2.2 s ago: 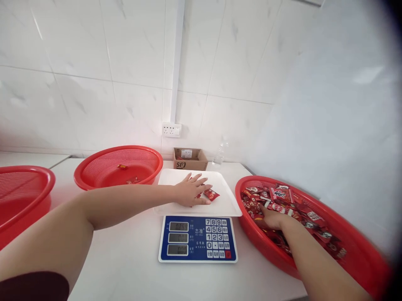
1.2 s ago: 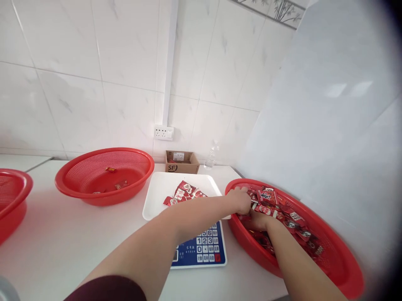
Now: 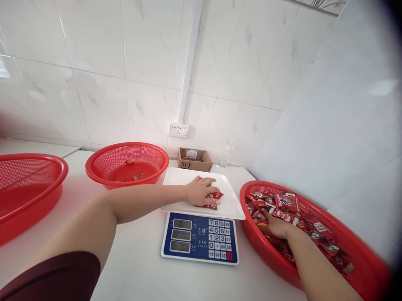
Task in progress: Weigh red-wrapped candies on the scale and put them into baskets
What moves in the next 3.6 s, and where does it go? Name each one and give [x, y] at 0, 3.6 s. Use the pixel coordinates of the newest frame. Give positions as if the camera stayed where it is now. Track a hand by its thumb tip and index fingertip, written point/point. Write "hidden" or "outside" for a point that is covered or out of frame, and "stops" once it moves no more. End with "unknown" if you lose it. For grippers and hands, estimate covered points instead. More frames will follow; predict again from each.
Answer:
left hand: [220, 201]/[220, 191] [205, 208]/[207, 189]

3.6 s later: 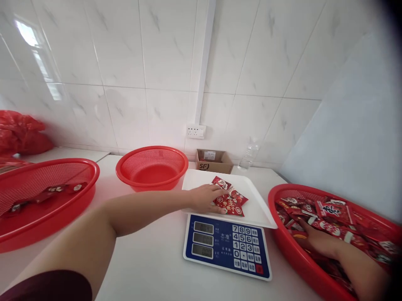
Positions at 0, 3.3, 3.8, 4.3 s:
left hand: [227, 212]/[229, 191] [172, 202]/[177, 201] [170, 207]/[171, 214] [170, 207]/[169, 215]

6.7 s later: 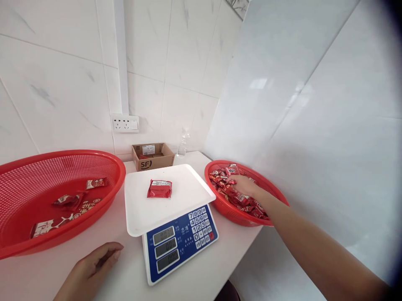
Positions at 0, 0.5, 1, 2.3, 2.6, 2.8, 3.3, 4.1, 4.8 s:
red candy packet with yellow circle: [160, 189] [160, 189] [159, 187] [168, 186] stops
oblong red candy packet with white lettering: hidden [183, 194] [172, 208] stops
small red and white candy: hidden hidden hidden hidden hidden hidden [186, 181] [168, 183] [168, 183]
right hand: [230, 184]/[225, 183] [185, 188]/[182, 177] [159, 191]/[156, 181] unknown

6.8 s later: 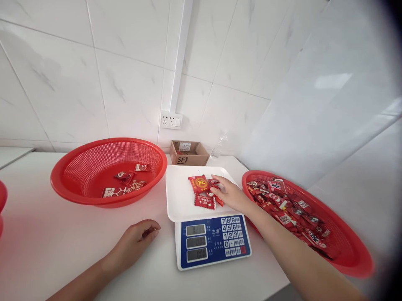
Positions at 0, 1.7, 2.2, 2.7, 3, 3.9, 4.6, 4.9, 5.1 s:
small red plastic basket: [110, 171] [110, 171] [110, 171] [118, 199] [89, 233] [73, 171] [138, 176] stops
oblong red candy packet with white lettering: [205, 201] [205, 201] [205, 201] [205, 201] [205, 201] [205, 201] [205, 201] [212, 206] [211, 196]
left hand: [158, 230]/[160, 233] [158, 230]/[160, 233] [153, 220]/[159, 213] [111, 210]/[108, 198] outside [29, 187]/[45, 183] [182, 204]/[177, 180] [222, 219]/[218, 184] [221, 208]/[215, 187]
right hand: [211, 188]/[208, 177] [250, 187]/[248, 182] unknown

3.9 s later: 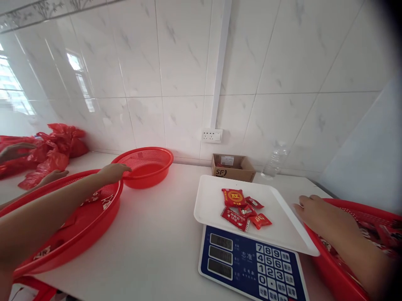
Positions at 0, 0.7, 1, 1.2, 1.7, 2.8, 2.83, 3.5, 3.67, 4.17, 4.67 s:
small red plastic basket: [144, 167] [170, 172] stops
red candy packet with yellow circle: [234, 197] [234, 197] [236, 195] [239, 196] [232, 192] hidden hidden [179, 182] stops
oblong red candy packet with white lettering: [234, 218] [234, 218] [238, 218] [241, 209] hidden hidden hidden hidden hidden hidden hidden
orange-red wrapped candy: [260, 221] [260, 221] [260, 221] [260, 221] [260, 221] [260, 221] [260, 221] [263, 210] [253, 203] hidden hidden
left hand: [127, 172]/[133, 173] [205, 205]/[206, 185] [249, 236]/[253, 199] [253, 225]/[252, 203] [227, 190]/[229, 190] [195, 168]/[192, 156] [198, 170]/[195, 157] [273, 219]/[263, 209] [256, 208]/[250, 202] [196, 171]/[193, 165] [172, 197]/[174, 187]
right hand: [299, 201]/[300, 210] [301, 199]/[301, 209] [300, 202]/[302, 207] [300, 201]/[301, 207] [302, 201]/[302, 207] [302, 202]/[302, 207] [302, 202]/[302, 207] [301, 202]/[301, 207] [302, 202]/[301, 208] [301, 202]/[301, 209] [321, 212]/[314, 205]

